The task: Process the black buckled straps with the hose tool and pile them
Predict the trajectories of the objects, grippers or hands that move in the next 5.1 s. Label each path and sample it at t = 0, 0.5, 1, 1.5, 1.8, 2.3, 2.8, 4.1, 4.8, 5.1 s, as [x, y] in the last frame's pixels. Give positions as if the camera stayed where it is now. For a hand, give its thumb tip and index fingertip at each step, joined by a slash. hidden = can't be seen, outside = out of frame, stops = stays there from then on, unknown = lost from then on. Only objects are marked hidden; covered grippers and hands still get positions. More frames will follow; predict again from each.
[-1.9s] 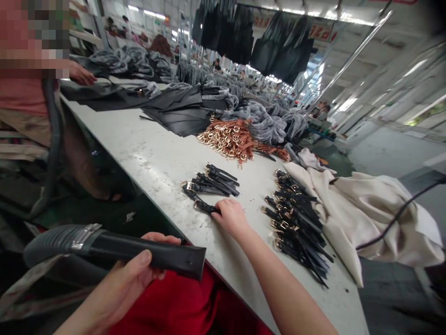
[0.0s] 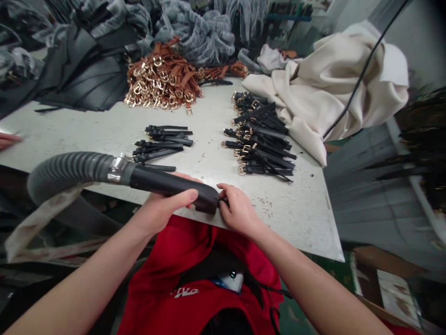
black nozzle hose tool: [157, 181] [147, 188] [100, 190] [77, 216] [106, 216] [77, 213] [71, 226] [125, 212] [72, 234] [67, 238]
black buckled strap: [222, 196] [220, 203] [209, 205] [208, 205] [211, 206] [211, 204] [212, 204] [217, 207] [211, 208] [212, 207]
left hand: [192, 196]/[189, 187] [180, 193]/[178, 187] [138, 190]/[140, 185] [132, 212]/[130, 203] [152, 213]/[150, 204] [123, 207]/[126, 200] [116, 220]/[120, 210] [161, 212]/[158, 203] [118, 225]/[123, 215] [111, 229]/[119, 218]
right hand: [223, 203]/[214, 188] [222, 205]/[213, 191] [215, 207]/[214, 203] [214, 210]/[210, 208] [216, 210]/[212, 209] [216, 211]/[211, 202] [208, 206]/[204, 202] [216, 205]/[212, 207] [207, 209]/[203, 206] [201, 204]/[205, 206]

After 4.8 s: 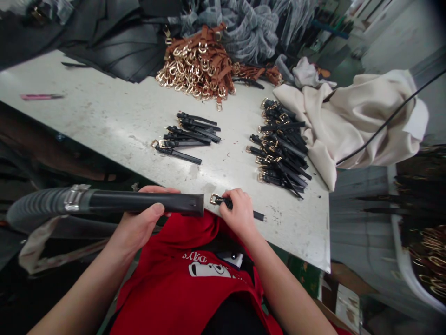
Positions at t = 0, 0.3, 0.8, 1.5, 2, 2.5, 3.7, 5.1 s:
black nozzle hose tool: [127, 202] [124, 205] [121, 206] [112, 208] [119, 207] [125, 209] [152, 209] [184, 187]
black buckled strap: [228, 203] [228, 202] [228, 203] [227, 203] [228, 203] [229, 204] [243, 208] [242, 203]
left hand: [165, 203]/[164, 194] [160, 205]/[162, 196] [159, 206]/[159, 196] [153, 207]/[154, 198] [155, 207]/[156, 199] [160, 209]/[159, 199] [191, 214]/[188, 201] [222, 200]/[216, 190]
right hand: [224, 203]/[221, 199] [219, 198]/[222, 200] [223, 203]/[220, 200] [222, 201]/[221, 201] [213, 198]/[217, 202] [214, 197]/[219, 201] [251, 266]/[235, 249] [239, 206]/[234, 201]

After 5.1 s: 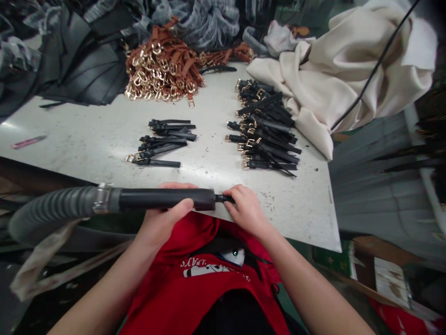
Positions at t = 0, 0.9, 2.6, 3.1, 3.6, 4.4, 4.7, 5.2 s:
black nozzle hose tool: [146, 198] [98, 221] hidden hidden [100, 215] [56, 240] [65, 232] [61, 232]
black buckled strap: [226, 198] [218, 204] [262, 165] [251, 176] [264, 166] [270, 166] stops
black buckled strap: [156, 163] [156, 163] [156, 163] [156, 163] [156, 163] [149, 163] [169, 162] [181, 170]
left hand: [193, 202]/[188, 192] [135, 217]/[139, 206] unknown
right hand: [227, 202]/[222, 198] [229, 208]/[227, 207] [274, 171]/[272, 171] [264, 179]/[262, 181] [278, 168]/[276, 167] [160, 163]/[160, 150] [186, 157]/[176, 154] [176, 132]/[173, 127]

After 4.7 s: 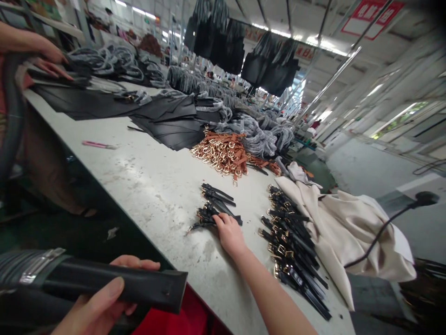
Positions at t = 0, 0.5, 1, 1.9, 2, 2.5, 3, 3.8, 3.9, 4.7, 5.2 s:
black nozzle hose tool: [98, 280] [98, 279] [98, 279] [163, 323] [173, 322] [168, 326] [157, 329] outside [150, 334] outside outside
black buckled strap: hidden [216, 198] [220, 202] [251, 303] [249, 299] [250, 303] [251, 303] [262, 306] [269, 310] [267, 305] [266, 306]
black buckled strap: [208, 225] [220, 241] stops
right hand: [221, 226]/[212, 217] [226, 201]/[222, 194] [231, 209]/[225, 206] [244, 307]/[239, 293] [245, 307]/[239, 291] [249, 313]/[239, 293] [245, 309]/[242, 296] [262, 309]/[255, 295] [268, 314]/[263, 293] [256, 299]/[256, 294] [268, 314]/[267, 296]

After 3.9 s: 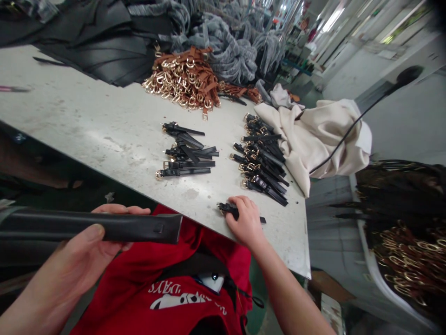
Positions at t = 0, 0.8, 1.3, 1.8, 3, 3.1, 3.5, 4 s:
black nozzle hose tool: [73, 226] [67, 231] [68, 237] [199, 194] [168, 188] [170, 194] [178, 192] [172, 197]
left hand: [108, 221]/[121, 211] [106, 225]/[119, 215] [112, 231]/[125, 220] [224, 208]/[219, 197] [199, 194]/[193, 186] [201, 199]/[194, 191] [209, 200]/[202, 193] [203, 205]/[196, 195]
right hand: [232, 213]/[229, 202] [221, 206]/[223, 203] [231, 213]/[231, 202] stops

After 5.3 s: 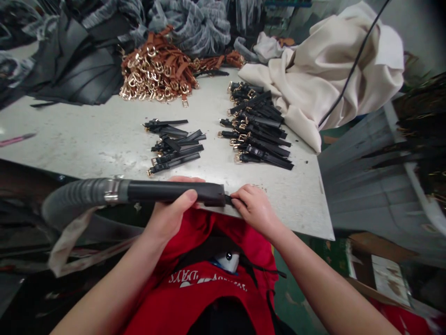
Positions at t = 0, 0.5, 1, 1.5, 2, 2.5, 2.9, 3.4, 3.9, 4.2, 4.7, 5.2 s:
black nozzle hose tool: [159, 191] [167, 184] [183, 177] [177, 173] [127, 180] [108, 206] [110, 207] [175, 175] [145, 177] [90, 208] [100, 217] [106, 222]
black buckled strap: [229, 200] [230, 203] [239, 195] [238, 197] [225, 198] [223, 198] [224, 198] [238, 200] [227, 201] [227, 199] [224, 206] [225, 208]
left hand: [192, 194]/[188, 187] [208, 190]/[203, 185] [213, 184]/[211, 179] [206, 179]/[202, 175] [172, 178]/[170, 175] [145, 204]/[150, 195] [147, 207]/[154, 197] [207, 184]/[204, 178] [188, 177]/[182, 174] [142, 201]/[145, 193] [146, 214]/[150, 203] [154, 220]/[156, 209]
right hand: [233, 199]/[230, 201] [234, 199]/[232, 201] [237, 199]/[232, 192] [236, 200]/[233, 191] [235, 199]/[232, 193] [224, 202]/[224, 200] [224, 202]/[224, 200] [236, 202]/[234, 202] [233, 202]/[232, 199] [230, 201]/[228, 200] [226, 209]/[222, 208] [233, 212]/[223, 204]

